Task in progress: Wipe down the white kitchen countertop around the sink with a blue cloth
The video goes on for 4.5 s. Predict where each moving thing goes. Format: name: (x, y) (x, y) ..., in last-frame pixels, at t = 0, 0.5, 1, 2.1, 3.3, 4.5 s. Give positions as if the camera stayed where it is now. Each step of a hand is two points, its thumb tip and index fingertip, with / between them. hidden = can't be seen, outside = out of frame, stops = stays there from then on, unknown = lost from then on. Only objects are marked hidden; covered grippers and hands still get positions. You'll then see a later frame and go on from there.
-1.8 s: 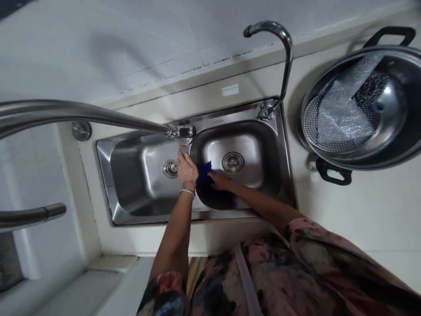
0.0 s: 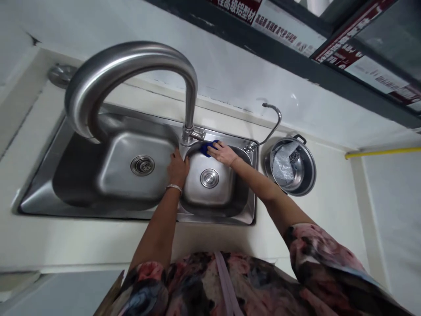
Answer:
blue cloth: (209, 147) (232, 182) (220, 206) (206, 209) (193, 157) (193, 167)
right hand: (213, 156)/(206, 157) (233, 189)/(233, 181) (224, 200)/(225, 199) (210, 206)/(205, 205) (192, 158)/(197, 148) (198, 162)/(197, 152)

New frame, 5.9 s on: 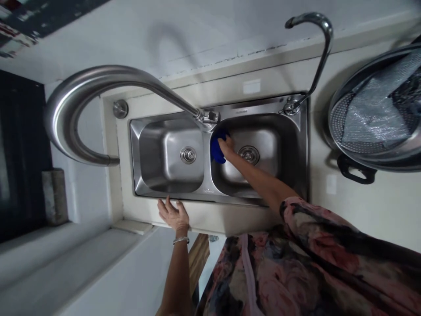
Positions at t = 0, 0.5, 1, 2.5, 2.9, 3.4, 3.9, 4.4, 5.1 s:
blue cloth: hidden (221, 172) (266, 179) hidden hidden hidden (400, 249) (371, 230) (373, 225)
left hand: (176, 202)/(167, 197) (177, 201)/(167, 196) (177, 200)/(167, 195) (177, 199)/(166, 193) (177, 199)/(166, 194) (178, 199)/(167, 194) (214, 189)/(216, 179) (250, 167)/(253, 153) (246, 156)/(250, 152)

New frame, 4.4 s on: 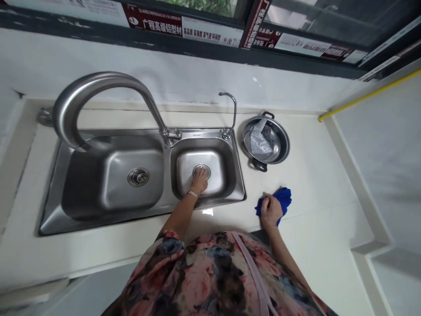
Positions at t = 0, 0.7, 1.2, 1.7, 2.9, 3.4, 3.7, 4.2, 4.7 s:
blue cloth: (278, 202) (279, 202) (280, 203) (278, 200) (292, 201) stops
round metal drain strainer: (201, 171) (202, 172) (203, 172) (194, 162) (200, 176) (190, 172) (184, 170) (204, 172) (202, 173)
left hand: (206, 182)/(207, 171) (202, 175)/(204, 172) (202, 175)/(203, 171) (195, 164)/(193, 161) (194, 173)/(199, 174) unknown
right hand: (267, 196)/(264, 195) (264, 197)/(263, 195) (264, 197)/(263, 195) (265, 201)/(265, 194) (280, 195)/(282, 191) stops

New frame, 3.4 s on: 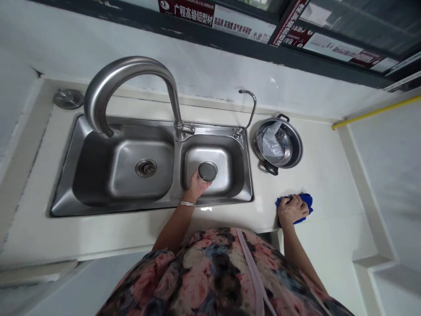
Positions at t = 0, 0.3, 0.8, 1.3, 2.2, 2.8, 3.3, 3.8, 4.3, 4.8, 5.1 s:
round metal drain strainer: (199, 168) (193, 165) (211, 168) (209, 169) (209, 168) (207, 169) (207, 169) (207, 169) (207, 169) hidden hidden
steel steamer pot with black handles: (278, 143) (278, 143) (278, 143) (278, 143) (278, 143) (278, 143) (276, 144) (274, 149) (264, 187) (226, 169) (216, 172)
right hand: (287, 199)/(289, 195) (287, 199)/(289, 195) (287, 199)/(290, 195) (287, 200)/(290, 195) (285, 197)/(288, 193) (280, 197)/(283, 191) (275, 161)/(268, 161) (273, 165)/(273, 165) (277, 209)/(279, 212) (245, 185)/(248, 187) (233, 181)/(235, 181)

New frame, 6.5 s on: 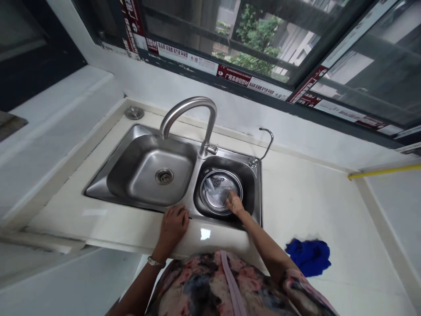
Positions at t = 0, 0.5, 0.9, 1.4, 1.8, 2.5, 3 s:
blue cloth: (309, 256) (309, 256) (309, 256) (309, 256) (309, 256) (278, 238) (276, 226)
steel wool scrubber: (216, 182) (216, 182) (216, 182) (214, 183) (219, 193) stops
large steel gooseneck faucet: (192, 103) (192, 103) (192, 103) (192, 103) (192, 103) (192, 103) (203, 100)
left hand: (185, 215)/(189, 213) (186, 215)/(189, 213) (185, 215)/(189, 213) (185, 215)/(188, 213) (186, 215)/(188, 213) (169, 170)/(165, 158) (176, 138)/(176, 137)
right hand: (226, 200)/(225, 191) (218, 196)/(218, 182) (220, 208)/(219, 207) (216, 190)/(215, 179) (238, 205)/(234, 196) (282, 220)/(281, 216) (279, 204)/(277, 202)

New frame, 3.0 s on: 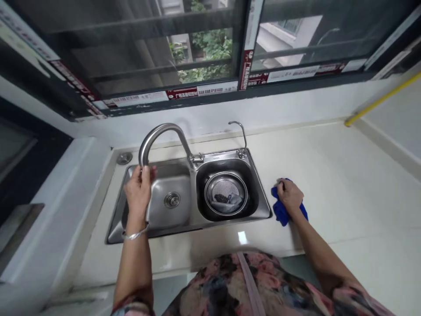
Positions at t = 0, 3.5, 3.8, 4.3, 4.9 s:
large steel gooseneck faucet: (160, 129) (181, 128) stops
left hand: (150, 170)/(154, 168) (213, 196)/(212, 200) unknown

